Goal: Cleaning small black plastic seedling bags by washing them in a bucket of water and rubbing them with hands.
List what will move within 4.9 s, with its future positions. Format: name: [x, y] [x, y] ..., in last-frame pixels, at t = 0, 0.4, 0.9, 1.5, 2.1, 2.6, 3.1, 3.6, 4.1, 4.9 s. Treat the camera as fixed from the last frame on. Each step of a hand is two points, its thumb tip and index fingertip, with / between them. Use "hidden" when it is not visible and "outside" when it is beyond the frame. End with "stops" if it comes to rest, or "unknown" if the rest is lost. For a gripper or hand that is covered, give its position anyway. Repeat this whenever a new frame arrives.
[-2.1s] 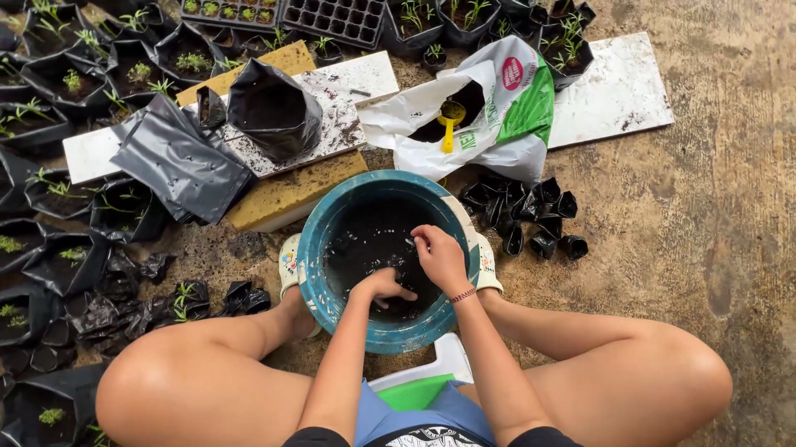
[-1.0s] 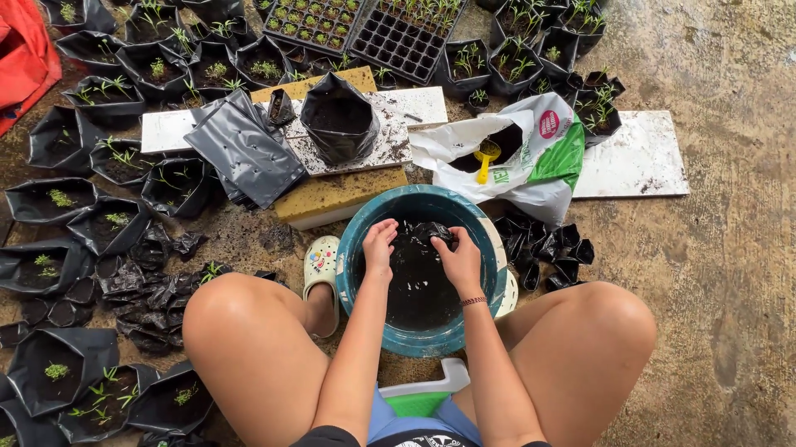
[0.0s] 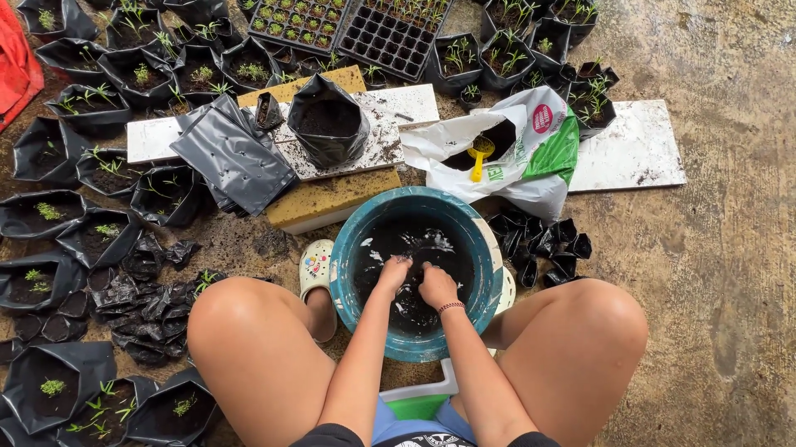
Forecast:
small black plastic seedling bag: [414, 268] [416, 272] [415, 271] [414, 270] [419, 254] [411, 246] [410, 255] [408, 255] [409, 245] [400, 262]
left hand: [411, 259]/[410, 260] [418, 268]/[413, 277] [407, 279]/[406, 286] [405, 276]/[400, 271] [402, 238]/[404, 236] [411, 239]/[398, 234] [397, 240]/[395, 252] [409, 235]/[403, 237] [394, 236]/[400, 234] [387, 234]/[396, 246]
right hand: [427, 283]/[425, 268] [418, 271]/[425, 279] [418, 278]/[422, 276] [428, 290]/[425, 282] [433, 254]/[441, 262] [435, 255]/[435, 254] [424, 259]/[420, 258] [418, 268]/[411, 258] [424, 262]/[415, 251] [412, 262]/[406, 258]

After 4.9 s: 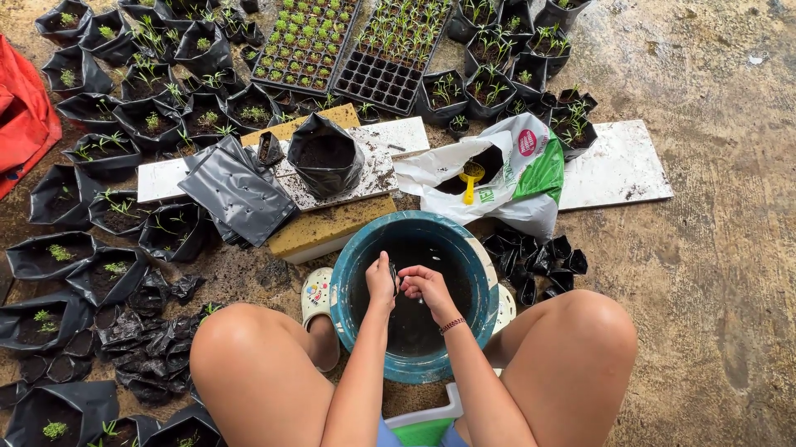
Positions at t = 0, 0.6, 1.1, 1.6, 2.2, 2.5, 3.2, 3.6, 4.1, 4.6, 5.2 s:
small black plastic seedling bag: [396, 278] [413, 260] [421, 263] [423, 260] [421, 272] [419, 266] [417, 249] [413, 253] [419, 252] [414, 261] [415, 259]
left hand: [382, 252]/[391, 264] [398, 249]/[392, 253] [412, 257]/[407, 256] [409, 260]/[408, 257] [408, 258]/[410, 261] [406, 253]/[407, 256] [394, 255]/[393, 255] [396, 249]/[393, 252] [405, 243]/[402, 246] [400, 243]/[404, 258] [405, 256]/[401, 255]
right hand: [406, 277]/[400, 273] [419, 264]/[423, 265] [435, 257]/[433, 258] [433, 256]/[438, 248] [436, 254]/[433, 262] [437, 253]/[431, 258] [438, 256]/[437, 253] [430, 252]/[429, 249] [425, 261]/[431, 248] [428, 256]/[427, 256] [420, 270]/[430, 250]

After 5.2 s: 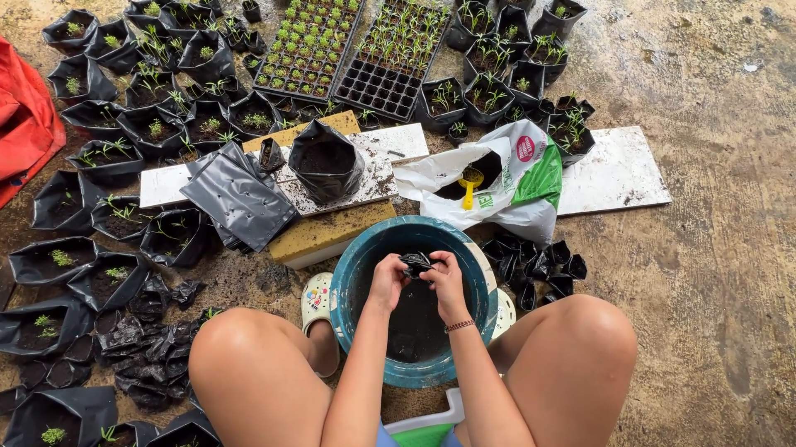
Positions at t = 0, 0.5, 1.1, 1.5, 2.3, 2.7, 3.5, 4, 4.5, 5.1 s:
small black plastic seedling bag: [415, 264] [422, 256] [425, 260] [424, 261] [427, 263] [421, 257] [431, 251] [433, 261] [428, 275] [418, 267]
left hand: [406, 261]/[402, 260] [404, 269]/[393, 264] [407, 261]/[410, 252] [412, 258]/[416, 256] [412, 264]/[424, 257] [404, 261]/[403, 262] [410, 257]/[414, 249] [418, 266]/[420, 253] [414, 265]/[415, 260] [403, 245]/[414, 253]
right hand: [421, 275]/[431, 255] [443, 266]/[444, 262] [444, 262]/[441, 259] [432, 264]/[434, 258] [443, 264]/[439, 262] [432, 268]/[438, 261] [454, 257]/[452, 235] [452, 256]/[447, 257] [450, 256]/[445, 263] [439, 255]/[442, 259]

